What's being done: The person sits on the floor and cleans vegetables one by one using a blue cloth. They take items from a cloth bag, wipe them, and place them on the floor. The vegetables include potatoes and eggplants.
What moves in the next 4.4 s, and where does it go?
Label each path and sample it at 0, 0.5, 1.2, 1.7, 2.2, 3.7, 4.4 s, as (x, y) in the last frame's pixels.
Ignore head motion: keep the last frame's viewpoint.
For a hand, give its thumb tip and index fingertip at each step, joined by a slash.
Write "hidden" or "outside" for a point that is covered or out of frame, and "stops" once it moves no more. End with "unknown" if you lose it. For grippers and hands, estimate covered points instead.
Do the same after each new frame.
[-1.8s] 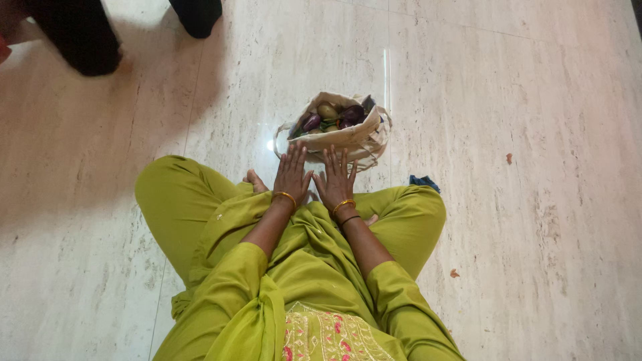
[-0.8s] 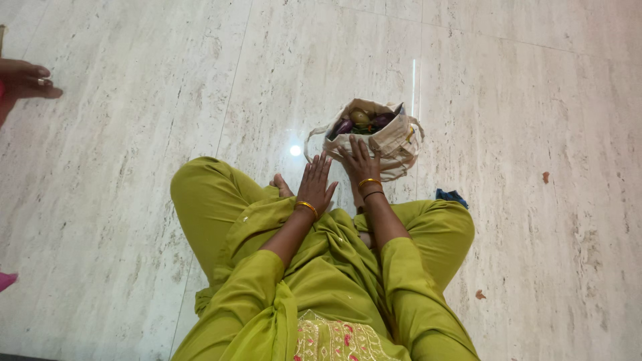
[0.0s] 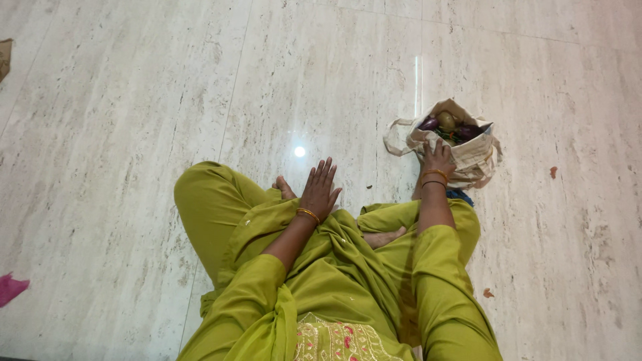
blue cloth: (459, 196) (459, 196) (459, 195) (440, 164) (339, 162) (334, 182) (391, 141)
right hand: (430, 163)/(428, 141) (431, 168)/(436, 151) (454, 199)/(465, 189) (439, 169)/(442, 163) (343, 171)/(342, 161) (339, 185)/(336, 172) (388, 147)/(396, 130)

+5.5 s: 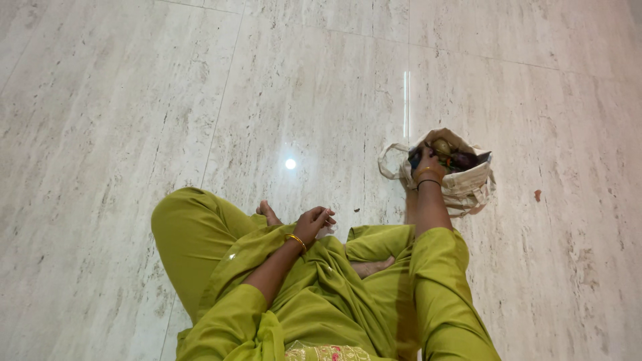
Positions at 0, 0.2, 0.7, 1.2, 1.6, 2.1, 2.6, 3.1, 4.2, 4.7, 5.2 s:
cream cloth bag of vegetables: (450, 168) (451, 168) (452, 173) (436, 169) stops
blue cloth: (415, 160) (418, 163) (421, 177) (415, 178) (329, 208) (343, 209) (287, 207) (301, 202) (301, 196) (315, 190) (309, 191)
brown potato: hidden hidden hidden (399, 171) (309, 201) (298, 202) (300, 208) (302, 214) (303, 211) (309, 199) (306, 205)
left hand: (328, 212)/(332, 215) (329, 210)/(333, 213) (328, 209)/(331, 213) (322, 204)/(328, 205) (303, 193)/(311, 183) (299, 197)/(302, 189) (290, 192)/(295, 195) (303, 196)/(312, 201) (301, 192)/(314, 197) (312, 201)/(313, 188) (309, 202)/(305, 196)
right hand: (414, 167)/(426, 144) (413, 169)/(431, 145) (413, 186)/(432, 168) (408, 172)/(406, 167) (317, 206)/(320, 188) (349, 201)/(343, 189) (299, 213)/(291, 200) (309, 209)/(305, 199) (305, 206)/(300, 198) (320, 197)/(318, 188) (313, 200)/(310, 189)

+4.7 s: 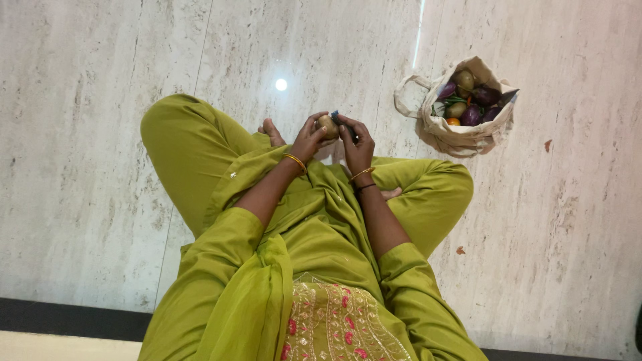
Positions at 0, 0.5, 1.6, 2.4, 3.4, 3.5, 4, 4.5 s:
brown potato: (327, 127) (323, 133) (329, 136) (328, 134) (318, 139) (323, 142) (316, 134) (320, 141)
left hand: (324, 128)/(326, 114) (321, 129)/(315, 121) (325, 133)/(333, 135) (314, 126)/(330, 125) (310, 122)/(322, 140) (316, 127)/(327, 144) (305, 117)/(322, 124) (307, 121)/(324, 131)
right hand: (341, 126)/(340, 116) (334, 129)/(332, 116) (340, 132)/(340, 115) (341, 133)/(342, 117) (330, 140)/(328, 126) (336, 137)/(334, 123) (329, 140)/(325, 122) (338, 136)/(332, 122)

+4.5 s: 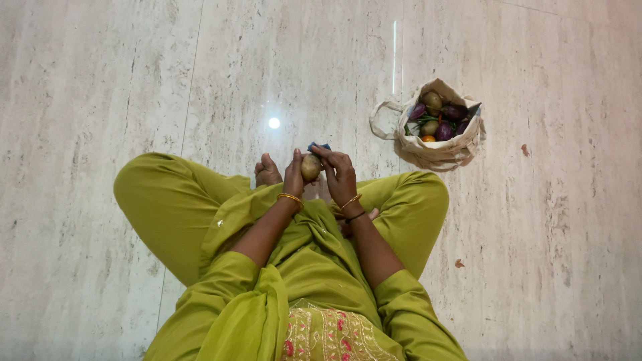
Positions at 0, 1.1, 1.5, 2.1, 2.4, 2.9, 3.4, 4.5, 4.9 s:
blue cloth: (319, 148) (300, 157) (310, 155) (314, 153) (313, 151) (305, 156) (304, 156) (314, 150) (309, 151)
brown potato: (310, 166) (295, 168) (306, 168) (309, 168) (311, 169) (303, 169) (299, 167) (307, 164) (301, 160)
left hand: (295, 150)/(314, 157) (279, 153)/(294, 157) (299, 154)/(307, 161) (299, 157)/(310, 154) (300, 159)/(311, 157) (293, 156)/(302, 155) (288, 154)/(294, 152) (296, 151)/(302, 156) (291, 149)/(304, 157)
right hand: (322, 159)/(313, 147) (307, 174)/(295, 160) (317, 163)/(311, 151) (319, 164)/(314, 152) (319, 164)/(310, 152) (311, 169)/(301, 157) (309, 168)/(300, 159) (319, 162)/(313, 151) (314, 164)/(307, 151)

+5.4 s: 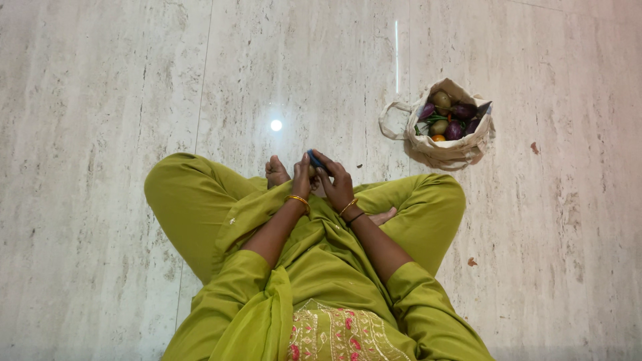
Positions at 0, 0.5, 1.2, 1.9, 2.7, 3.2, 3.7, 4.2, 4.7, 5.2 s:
blue cloth: (314, 157) (315, 158) (315, 163) (323, 158) (316, 161) (319, 158) (321, 154) (326, 151) stops
brown potato: (311, 170) (312, 168) (312, 175) (318, 172) (309, 174) (313, 173) (312, 170) (319, 167) (319, 167) (326, 169)
left hand: (304, 154)/(312, 164) (302, 154)/(314, 164) (300, 155)/(318, 171) (306, 161)/(320, 172) (299, 159)/(311, 165) (302, 161)/(314, 166) (299, 159)/(316, 173) (308, 160)/(323, 163) (306, 156)/(322, 160) (324, 159)/(325, 164)
right hand: (319, 169)/(316, 151) (325, 167)/(320, 155) (321, 175)/(316, 165) (329, 166)/(325, 156) (324, 170)/(317, 162) (325, 167)/(320, 159) (327, 164)/(323, 156) (331, 160)/(328, 151) stops

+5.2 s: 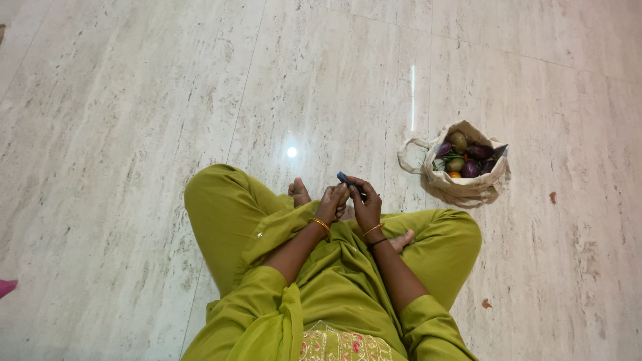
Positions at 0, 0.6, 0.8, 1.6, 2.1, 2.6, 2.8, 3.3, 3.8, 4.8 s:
blue cloth: (344, 178) (330, 187) (342, 182) (332, 188) (336, 189) (336, 186) (337, 186) (342, 192) (338, 191) (437, 152)
brown potato: (342, 194) (327, 197) (335, 197) (322, 192) (323, 187) (328, 195) (328, 194) (320, 185) (323, 192) (290, 141)
left hand: (341, 184)/(341, 189) (319, 181)/(336, 190) (325, 184)/(339, 197) (319, 179)/(323, 186) (313, 177)/(332, 188) (322, 181)/(328, 190) (322, 181)/(328, 187) (330, 179)/(321, 183) (323, 177)/(322, 182) (296, 150)/(290, 130)
right hand: (350, 186)/(350, 178) (339, 197)/(336, 189) (348, 190)/(346, 181) (335, 198)/(333, 188) (337, 196)/(336, 186) (340, 195)/(338, 185) (339, 193)/(337, 184) (338, 193)/(338, 183) (337, 195)/(336, 184) (437, 157)/(442, 145)

